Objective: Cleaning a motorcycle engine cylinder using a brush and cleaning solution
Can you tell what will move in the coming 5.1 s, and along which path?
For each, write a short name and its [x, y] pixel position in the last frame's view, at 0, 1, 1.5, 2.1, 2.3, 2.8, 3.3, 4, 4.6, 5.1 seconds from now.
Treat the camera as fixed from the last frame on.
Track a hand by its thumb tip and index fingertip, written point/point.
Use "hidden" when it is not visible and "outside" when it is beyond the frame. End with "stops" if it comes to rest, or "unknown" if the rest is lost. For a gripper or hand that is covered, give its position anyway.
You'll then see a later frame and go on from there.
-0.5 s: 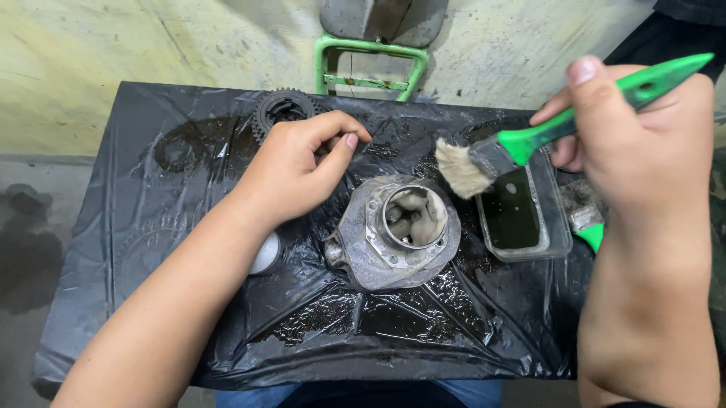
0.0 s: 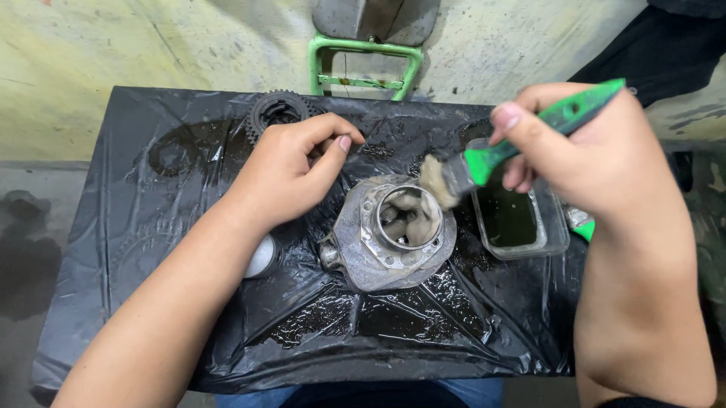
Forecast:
green-handled paintbrush: [516, 143] [522, 151] [538, 143] [531, 142] [540, 136] [591, 109] [579, 151] [538, 154] [507, 171] [498, 162]
right hand: [496, 114]/[493, 143] [488, 130]/[500, 153] [510, 119]/[537, 149] [508, 120]/[522, 147] [516, 110]/[534, 144] [569, 71]/[581, 99] [609, 126]/[537, 142] [511, 136]/[510, 150] [482, 165]/[483, 173] [476, 150]/[477, 166]

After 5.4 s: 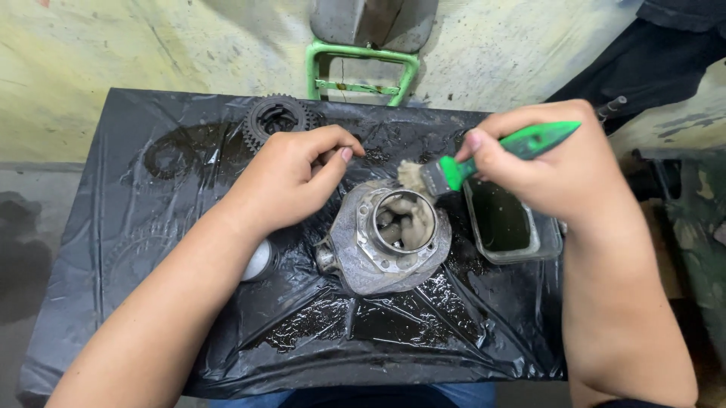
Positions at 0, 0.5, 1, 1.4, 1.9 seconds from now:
green-handled paintbrush: [484, 156] [479, 158] [500, 174] [499, 180] [487, 161]
right hand: [469, 142]/[463, 153] [462, 139]/[456, 157] [472, 163]/[476, 178] [469, 163]/[481, 189] [472, 133]/[478, 168]

